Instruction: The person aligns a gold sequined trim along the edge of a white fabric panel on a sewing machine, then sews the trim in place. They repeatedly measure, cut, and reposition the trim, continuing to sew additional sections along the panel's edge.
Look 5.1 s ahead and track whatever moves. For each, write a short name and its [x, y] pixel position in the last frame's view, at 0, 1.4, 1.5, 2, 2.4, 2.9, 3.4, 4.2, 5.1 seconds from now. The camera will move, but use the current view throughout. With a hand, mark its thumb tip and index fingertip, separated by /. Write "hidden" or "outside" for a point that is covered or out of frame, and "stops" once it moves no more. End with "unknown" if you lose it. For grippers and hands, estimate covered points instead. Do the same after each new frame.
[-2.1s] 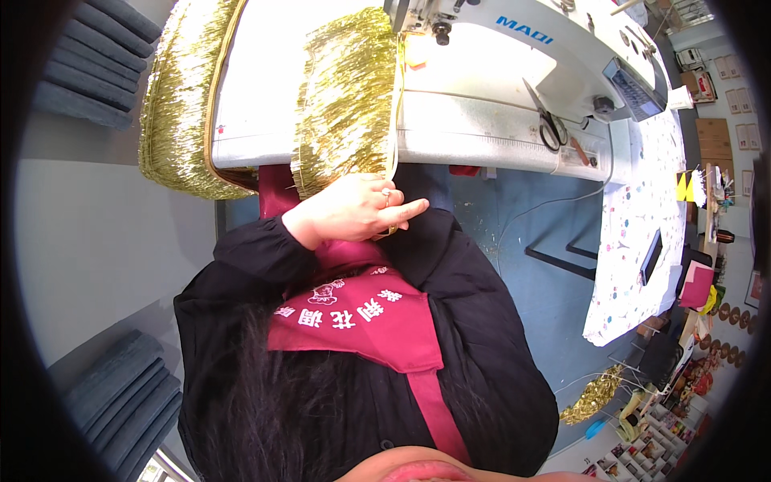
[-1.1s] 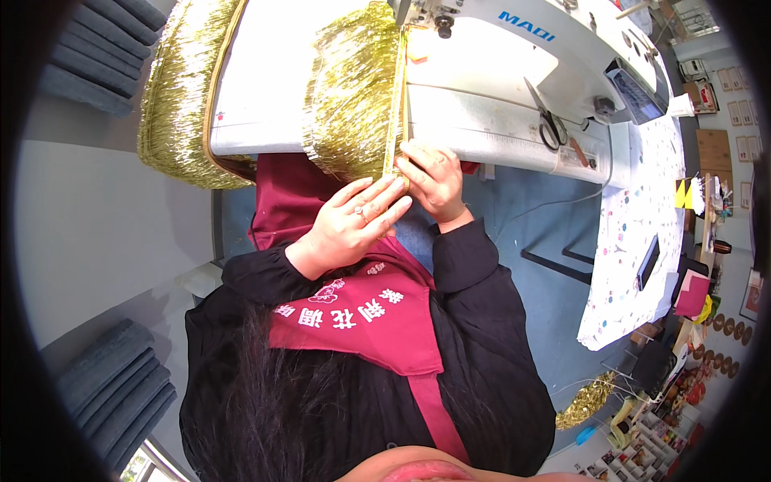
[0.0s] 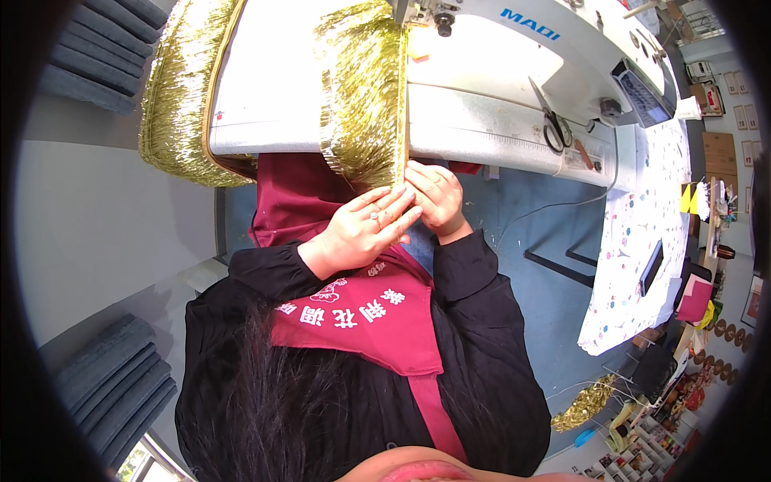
gold tinsel fringe strip: [364, 96] [383, 103] [384, 106] [389, 98] [389, 100] [384, 104] [388, 101] [365, 89] [351, 89]
narrow gold ribbon: [401, 130] [424, 120] [424, 122] [427, 124] [428, 129] [428, 127] [430, 127] [404, 126] [400, 124]
left hand: [404, 238]/[417, 207] [422, 10]/[425, 8] [426, 8]/[430, 5] outside outside [421, 14]/outside outside [338, 116]/[324, 65] [392, 207]/[415, 182]

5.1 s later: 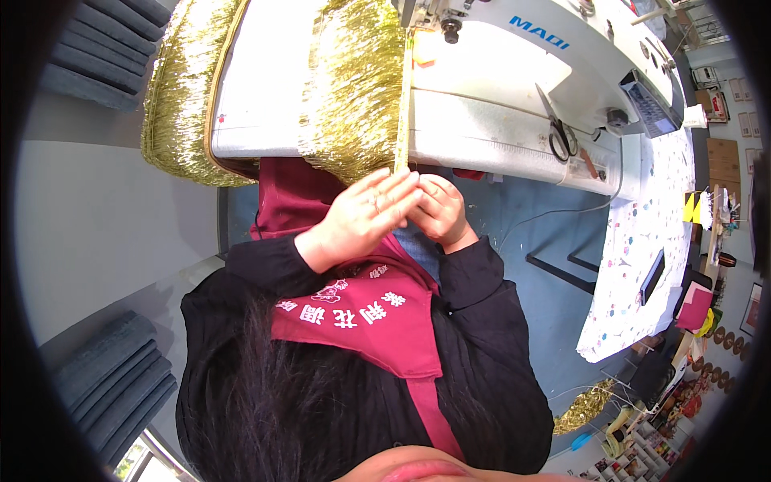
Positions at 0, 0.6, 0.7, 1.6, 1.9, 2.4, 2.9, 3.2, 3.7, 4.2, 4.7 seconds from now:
gold tinsel fringe strip: [354, 94] [363, 99] [364, 100] [370, 99] [370, 100] [376, 101] stops
left hand: [394, 215]/[418, 191] [401, 239]/[424, 217] stops

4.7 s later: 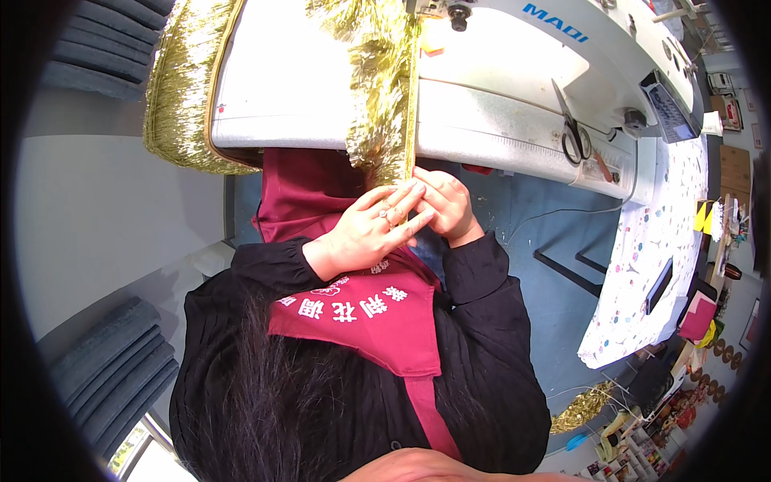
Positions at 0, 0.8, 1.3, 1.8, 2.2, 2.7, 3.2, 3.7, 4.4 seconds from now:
gold tinsel fringe strip: [382, 94] [383, 92] [383, 98] [369, 67] [365, 40] [376, 79] [381, 85] stops
narrow gold ribbon: [411, 133] [412, 130] [420, 126] [411, 119] [411, 78] [411, 121] stops
left hand: [406, 235]/[430, 210] [410, 236]/[433, 210] [382, 80]/[407, 79] outside [394, 140]/[424, 120] [408, 219]/[422, 188] [412, 226]/[427, 192] [413, 226]/[428, 191] [415, 222]/[429, 186]
right hand: [414, 200]/[416, 192] [414, 198]/[412, 185] [418, 194]/[413, 184] [398, 192]/[398, 188] [401, 193]/[398, 184] [415, 202]/[412, 192] [417, 200]/[416, 185] [416, 197]/[415, 184] [417, 192]/[416, 180]

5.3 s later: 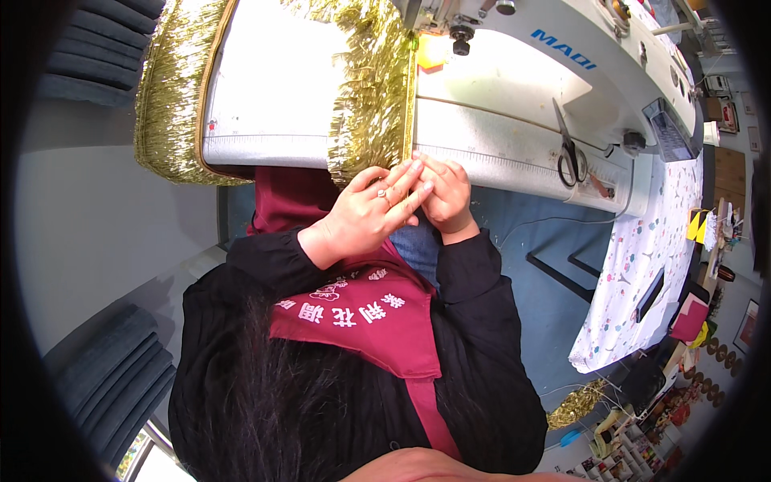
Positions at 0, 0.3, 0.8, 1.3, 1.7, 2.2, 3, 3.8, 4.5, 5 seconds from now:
gold tinsel fringe strip: [371, 94] [373, 91] [374, 103] [362, 73] [352, 50] [351, 77] [351, 65] [354, 77] [355, 78] [347, 61]
narrow gold ribbon: [410, 123] [411, 118] [414, 117] [409, 115] [393, 175] [404, 122] [405, 98] [406, 115] [409, 118] [396, 156]
left hand: [413, 218]/[428, 182] [416, 217]/[434, 183] [378, 42]/[396, 41] outside [378, 136]/[422, 111] [269, 109]/[267, 86] [389, 145]/[409, 132] [394, 177]/[418, 154] [401, 171]/[413, 150] [405, 118]/[414, 100]
right hand: [415, 184]/[413, 173] [413, 173]/[415, 157] [413, 174]/[407, 165] [409, 178]/[403, 167] [405, 178]/[402, 167] [406, 177]/[400, 164] [410, 182]/[402, 168] [408, 183]/[408, 178] [411, 181]/[404, 170] [413, 126]/[408, 118]

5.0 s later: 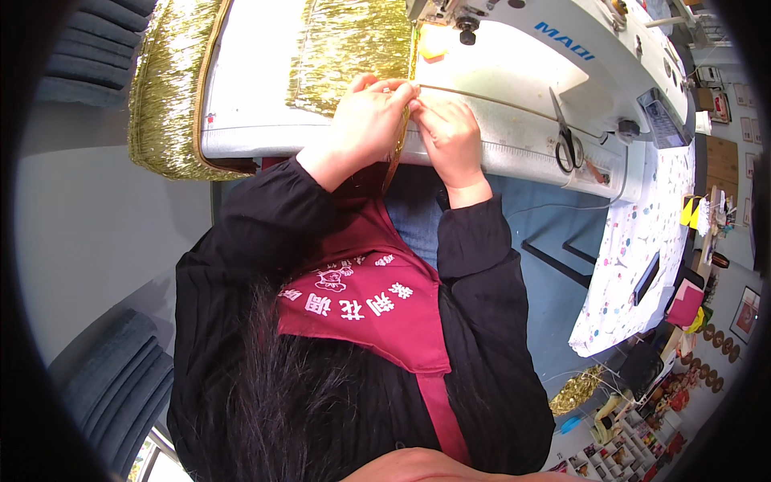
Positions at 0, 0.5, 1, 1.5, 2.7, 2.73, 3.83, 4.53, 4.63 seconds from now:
gold tinsel fringe strip: [349, 51] [348, 27] [352, 33] [351, 35] [350, 23] [350, 23] [349, 18] [351, 4] [352, 1]
narrow gold ribbon: [399, 145] [399, 126] [403, 130] [402, 130] [409, 126] stops
left hand: [407, 107]/[416, 90] [402, 76]/[409, 68] [399, 103]/[416, 83] [402, 99]/[415, 81] [406, 99]/[415, 65] [405, 100]/[415, 65] [387, 84]/[403, 64] [383, 60]/[400, 42] [382, 58]/[401, 39]
right hand: [415, 115]/[410, 106] [412, 80]/[413, 75] [413, 109]/[415, 97] [414, 111]/[414, 98] [418, 102]/[413, 91] [418, 102]/[413, 91] [415, 104]/[413, 90] stops

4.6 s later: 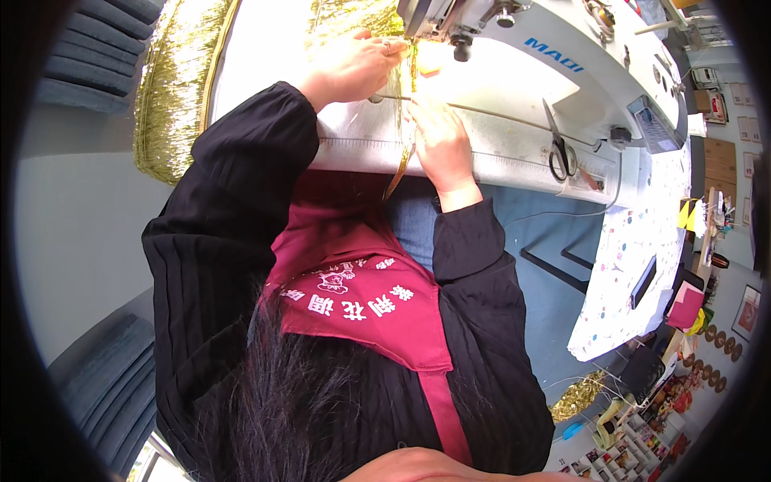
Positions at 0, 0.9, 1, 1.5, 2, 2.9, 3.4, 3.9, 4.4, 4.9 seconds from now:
gold tinsel fringe strip: [352, 17] outside outside outside [179, 57] [206, 81] [214, 67] [212, 60] [246, 29] outside
narrow gold ribbon: [408, 135] [414, 118] [416, 116] [406, 103] [328, 119] [375, 145] [392, 144] [393, 144] [391, 135] [403, 137]
left hand: [381, 72]/[399, 54] [395, 28]/[411, 20] [405, 19]/[415, 12] [386, 29]/[390, 26] [252, 60]/[248, 59] [237, 139]/[237, 133] [240, 136]/[234, 136] [233, 138]/[229, 136] [232, 38]/[229, 38] [370, 59]/[396, 34]
right hand: [411, 123]/[411, 106] [422, 128]/[412, 105] [423, 129]/[413, 105] [407, 126]/[400, 102] [392, 161]/[387, 153] [539, 177]/[541, 176] [535, 170]/[539, 167] [532, 168]/[536, 165] [520, 167]/[523, 164] [431, 187]/[433, 179]

